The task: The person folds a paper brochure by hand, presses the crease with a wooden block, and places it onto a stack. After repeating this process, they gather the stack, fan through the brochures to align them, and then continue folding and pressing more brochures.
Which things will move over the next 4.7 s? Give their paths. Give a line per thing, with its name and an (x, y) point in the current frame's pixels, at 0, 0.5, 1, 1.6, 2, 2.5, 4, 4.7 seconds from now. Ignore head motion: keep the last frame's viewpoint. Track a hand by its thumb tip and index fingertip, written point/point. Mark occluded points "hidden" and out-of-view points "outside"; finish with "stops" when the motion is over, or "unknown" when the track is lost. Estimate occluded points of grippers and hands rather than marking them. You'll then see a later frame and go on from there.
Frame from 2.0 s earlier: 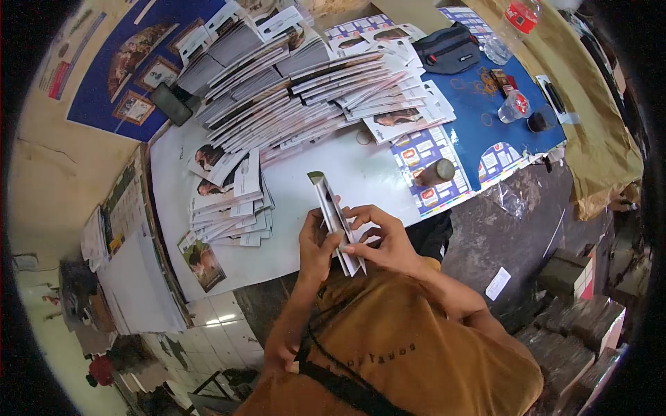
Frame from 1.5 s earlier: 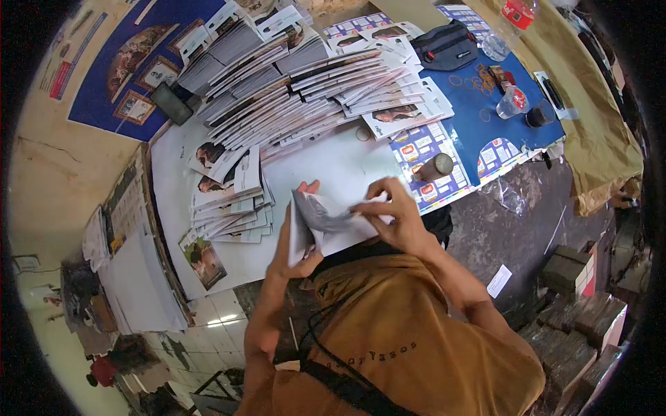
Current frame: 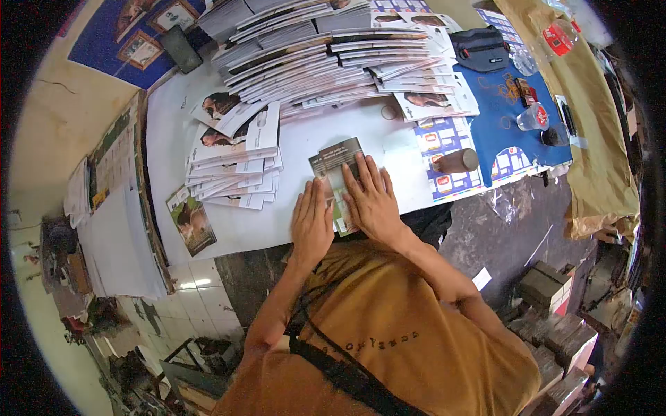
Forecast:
green photo brochure: (191, 220) (191, 220) (191, 220) (191, 220) (191, 220) (191, 220) (165, 237) (365, 180)
cylindrical wooden block: (457, 161) (457, 161) (457, 161) (441, 160) (355, 133) (413, 196) (459, 156) (459, 156)
left hand: (329, 206)/(319, 181) (331, 206)/(320, 183) (332, 208)/(324, 183) (332, 212)/(328, 184) (332, 211)/(327, 184) (352, 205)/(367, 167) (175, 241)/(164, 244) (387, 209)/(365, 169)
right hand: (348, 194)/(347, 165) (342, 201)/(338, 172) (340, 201)/(339, 172) (429, 169)/(445, 140) (355, 146)/(339, 126) (409, 209)/(407, 184) (475, 166)/(506, 159) (374, 237)/(375, 205)

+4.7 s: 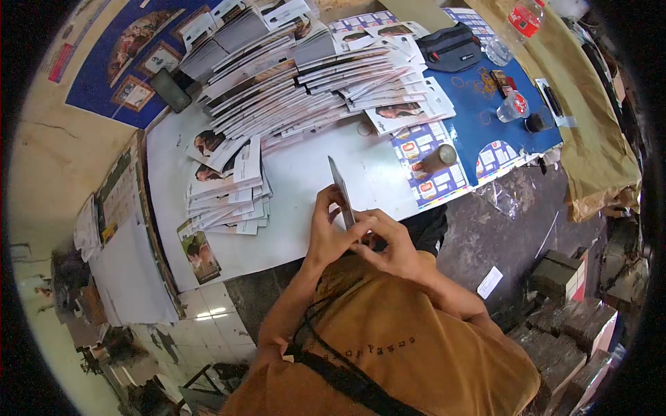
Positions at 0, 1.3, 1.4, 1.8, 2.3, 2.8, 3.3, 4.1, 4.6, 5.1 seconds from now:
green photo brochure: (342, 198) (356, 192) (356, 190) (347, 190) (333, 193) (334, 194) (334, 194) (339, 194) stops
cylindrical wooden block: (436, 160) (436, 160) (436, 160) (436, 160) (436, 160) (436, 160) (436, 160) (433, 160) (338, 145) (405, 188)
left hand: (366, 221)/(343, 186) (356, 240)/(349, 193) (361, 230)/(350, 189) (361, 213)/(357, 189) (321, 217)/(311, 196) (330, 222)/(316, 193) (332, 223)/(318, 195) (332, 224)/(322, 195) (332, 223)/(321, 196) (352, 212)/(363, 177)
right hand: (356, 249)/(352, 219) (402, 163)/(387, 160) (400, 161)/(379, 172) (386, 179)/(371, 174) (341, 207)/(336, 179) (343, 204)/(337, 177) unknown

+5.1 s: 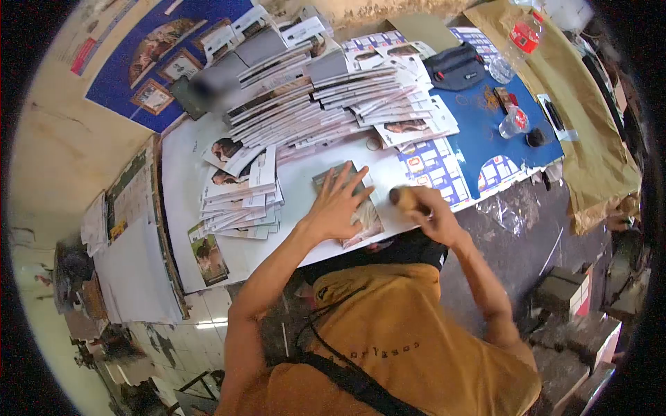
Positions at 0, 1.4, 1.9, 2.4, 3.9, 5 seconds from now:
green photo brochure: (209, 255) (201, 259) (333, 201) (352, 207) (345, 200) (332, 203)
cylindrical wooden block: (409, 199) (436, 173) stops
left hand: (359, 221)/(370, 188) (206, 265)/(188, 269) (337, 214)/(306, 196) (372, 234)/(356, 198) (358, 228)/(357, 200) (324, 228)/(320, 209)
right hand: (409, 217)/(408, 191) (440, 182)/(474, 165) (355, 230)/(351, 211) (361, 254)/(358, 222) (366, 207)/(366, 184) (334, 213)/(332, 189)

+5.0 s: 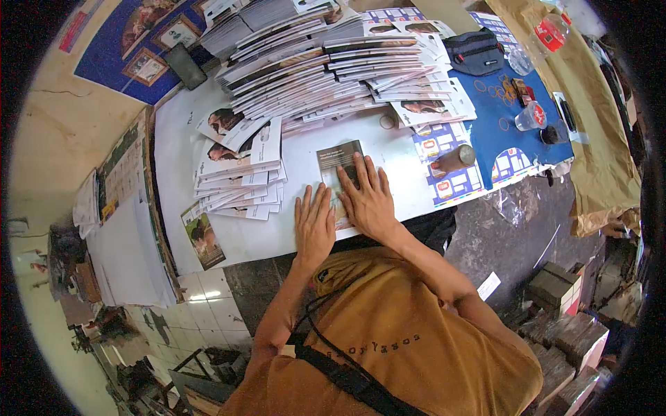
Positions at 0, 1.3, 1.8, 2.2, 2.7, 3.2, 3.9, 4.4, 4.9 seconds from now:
green photo brochure: (342, 184) (348, 187) (349, 185) (353, 197) (292, 44) hidden hidden hidden hidden
green photo brochure: (204, 237) (204, 237) (204, 237) (204, 237) (204, 237) (203, 235) (353, 187) (353, 199) (346, 202)
cylindrical wooden block: (454, 159) (367, 140) (398, 219) (456, 162) stops
left hand: (331, 210)/(327, 189) (331, 213)/(331, 192) (357, 204)/(370, 174) (336, 193)/(344, 172) (286, 58)/(298, 35) (200, 231)/(175, 238) (352, 195)/(323, 170) (359, 206)/(350, 179) (352, 216)/(343, 164)
right hand: (343, 195)/(342, 168) (374, 153)/(357, 131) (401, 231)/(383, 215) (446, 167)/(459, 151) (445, 167)/(459, 150) (437, 167)/(473, 148) (364, 215)/(359, 196) (373, 239)/(372, 191) (377, 218)/(373, 216)

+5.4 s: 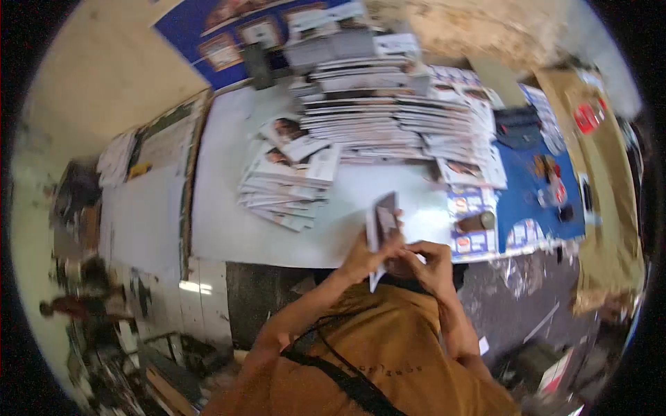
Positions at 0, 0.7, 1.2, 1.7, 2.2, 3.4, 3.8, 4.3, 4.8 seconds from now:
green photo brochure: (383, 234) (378, 234) (405, 220) (391, 213) (388, 211) (391, 214) (391, 215) (392, 215) (382, 243)
cylindrical wooden block: (476, 223) (476, 223) (476, 223) (476, 223) (476, 223) (478, 223) (409, 205) (413, 262) (474, 220)
left hand: (400, 240)/(398, 220) (364, 280)/(401, 232) (410, 254)/(414, 226) (365, 232)/(367, 210) (367, 234)/(369, 210) (368, 236)/(371, 214) (368, 236)/(372, 214) (374, 234)/(380, 211) (372, 244)/(380, 219)
right hand: (404, 252)/(402, 249) (446, 228)/(430, 212) (449, 215)/(436, 209) (394, 225)/(405, 198) (387, 221)/(400, 197) (466, 226)/(494, 213) (415, 218)/(410, 192) (415, 271)/(405, 252) (465, 224)/(481, 213)

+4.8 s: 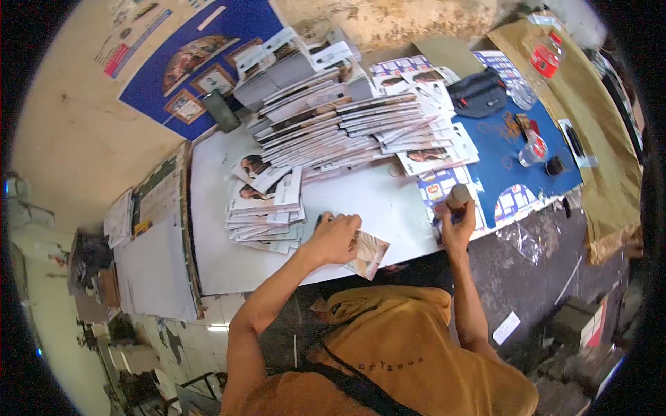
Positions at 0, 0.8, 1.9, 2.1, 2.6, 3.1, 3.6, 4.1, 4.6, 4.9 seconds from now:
bunch of white brochures: (265, 201) (269, 198) (266, 193) (267, 194) (266, 196) (264, 223) (278, 247) (292, 246) (303, 231) (325, 223)
left hand: (352, 250)/(355, 226) (243, 207)/(249, 190) (252, 188)/(254, 196) (253, 187)/(248, 195) (258, 200)/(252, 196) (255, 241)/(250, 233) (265, 268)/(264, 258) (272, 270)/(277, 258) (283, 257)/(279, 242) (304, 250)/(296, 240)
right hand: (443, 209)/(457, 193) (442, 207)/(453, 195) (444, 210)/(456, 197) (442, 211)/(453, 197) (436, 212)/(472, 188) (326, 223)/(332, 195) (323, 234)/(327, 223) (337, 247)/(339, 233) (356, 240)/(354, 229) (365, 240)/(364, 227)

